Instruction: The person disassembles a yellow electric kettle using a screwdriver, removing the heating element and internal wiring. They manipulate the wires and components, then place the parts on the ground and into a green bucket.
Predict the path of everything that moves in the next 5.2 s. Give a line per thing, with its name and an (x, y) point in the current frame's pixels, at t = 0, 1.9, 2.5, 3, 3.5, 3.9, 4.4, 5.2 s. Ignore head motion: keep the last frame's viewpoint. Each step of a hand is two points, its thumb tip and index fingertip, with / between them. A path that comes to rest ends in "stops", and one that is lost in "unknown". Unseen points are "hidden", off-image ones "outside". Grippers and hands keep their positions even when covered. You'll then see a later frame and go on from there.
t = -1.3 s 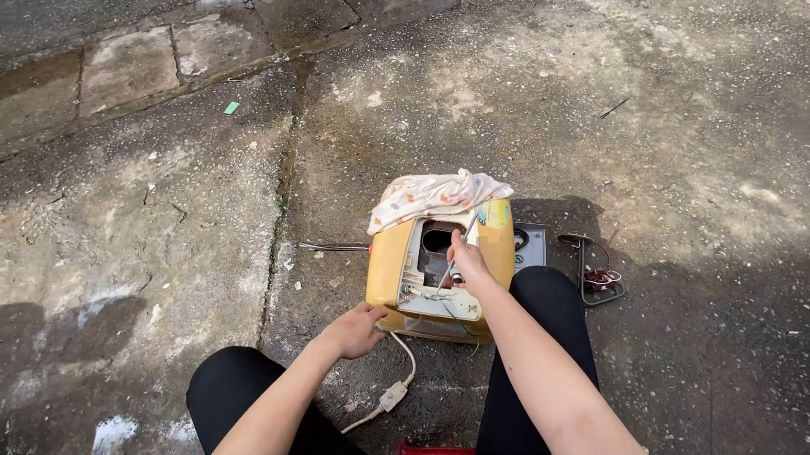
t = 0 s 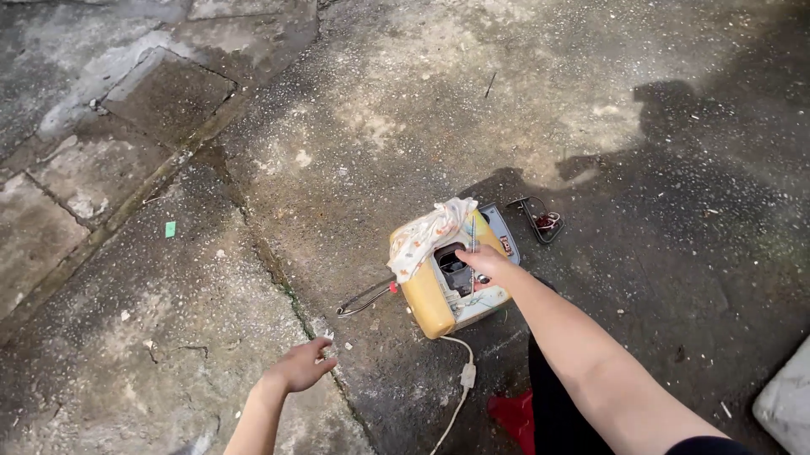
green plastic bucket: hidden hidden hidden outside (334, 377) (335, 374) (339, 397) (353, 387)
metal screwdriver shaft: (473, 263) outside outside outside (395, 372) (399, 351) (381, 351) (381, 333)
right hand: (453, 253)/(463, 257) outside outside outside (383, 372)/(379, 359) (394, 359)/(394, 342) (372, 355)/(384, 351) (378, 340)/(386, 336)

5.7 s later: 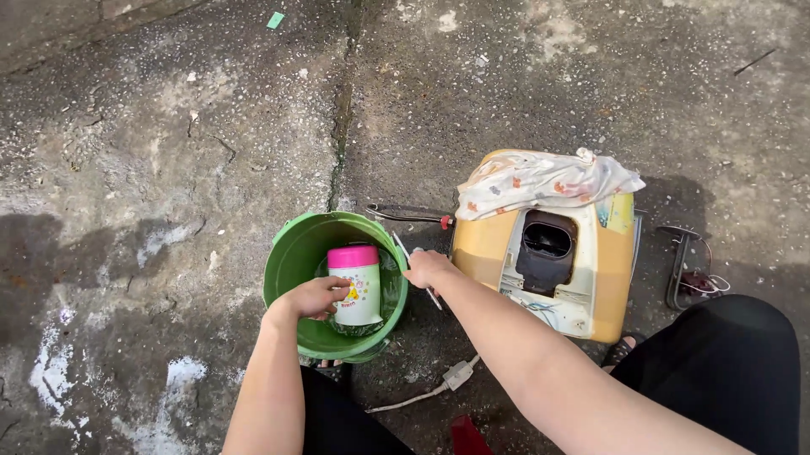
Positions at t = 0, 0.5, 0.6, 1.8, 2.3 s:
metal screwdriver shaft: (415, 269) (549, 270) (571, 268) (594, 219) (591, 238)
yellow electric kettle body: (544, 250) (546, 264) (542, 267) (574, 267) (574, 267)
left hand: (349, 289)/(347, 287) (352, 306)/(344, 292) (361, 308)/(352, 292) (606, 221)/(563, 223) (592, 254)/(585, 253)
right hand: (405, 271)/(415, 268) (531, 275)/(525, 263) (551, 275)/(544, 262) (587, 223)/(569, 208) (609, 215)/(593, 227)

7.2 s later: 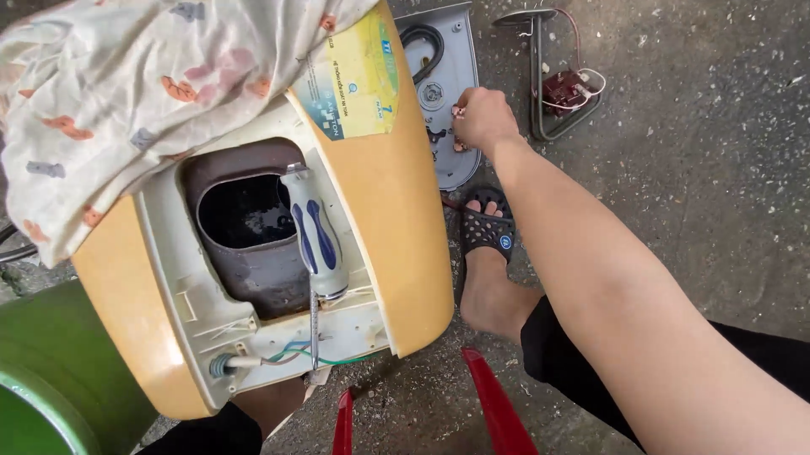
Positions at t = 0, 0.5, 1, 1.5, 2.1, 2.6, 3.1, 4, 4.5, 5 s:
white and pink mug: hidden hidden outside (2, 449) outside outside stops
metal screwdriver shaft: (314, 326) (314, 326) (314, 326) (314, 326) (314, 326) (314, 326) (279, 319) (235, 220) (241, 227) (262, 199)
gray and blue screwdriver handle: (315, 231) (315, 231) (315, 231) (315, 231) (315, 231) (315, 231) (302, 260) (400, 206) (395, 229) (395, 213)
right hand: (458, 120)/(462, 110) (441, 125)/(456, 115) (484, 140)/(497, 127) (300, 175)/(283, 74) (352, 154)/(350, 70) (341, 216)/(281, 174) (323, 253)/(286, 251) (334, 274)/(399, 151) (358, 286)/(392, 160) (383, 276)/(394, 145)

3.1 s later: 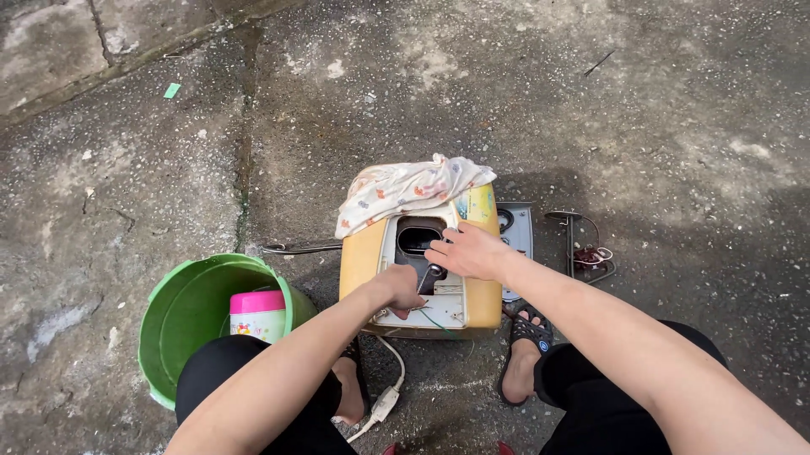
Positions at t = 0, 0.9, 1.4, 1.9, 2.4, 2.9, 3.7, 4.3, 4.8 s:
metal screwdriver shaft: (421, 282) (415, 241) (426, 235) (433, 232) (422, 230) (427, 237) (421, 276) (419, 280) (421, 287)
gray and blue screwdriver handle: (438, 263) (489, 246) (484, 258) stops
left hand: (418, 303)/(410, 308) (415, 262)/(414, 260) (413, 247)/(417, 240) (418, 248)/(424, 245) (412, 246)/(416, 241) (412, 246)/(417, 242) (417, 269)/(413, 279) stops
right hand: (450, 260)/(437, 251) (459, 256)/(493, 227) (464, 271)/(490, 229) (470, 288)/(489, 233) (467, 289)/(489, 233) stops

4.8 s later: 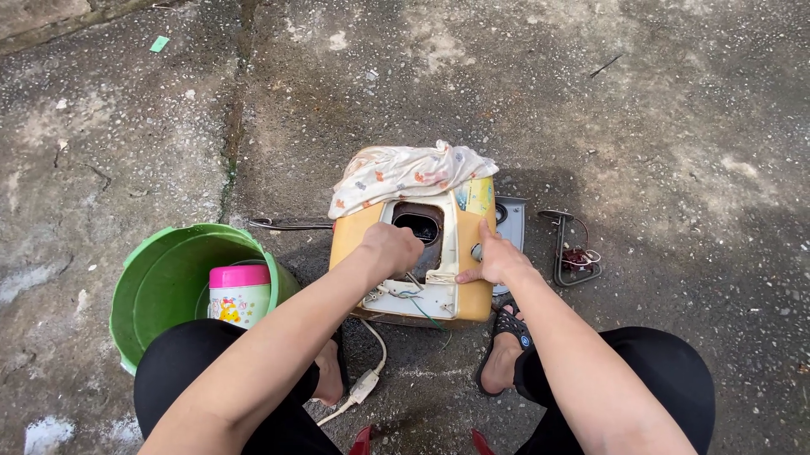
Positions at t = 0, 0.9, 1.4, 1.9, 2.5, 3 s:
metal screwdriver shaft: (411, 274) (393, 219) (400, 222) (411, 214) (403, 224) (411, 216)
left hand: (403, 256)/(399, 263) (380, 236)/(387, 229) (414, 243)/(408, 233) (428, 219)/(418, 218) (414, 243)/(401, 234) (427, 226)/(413, 221)

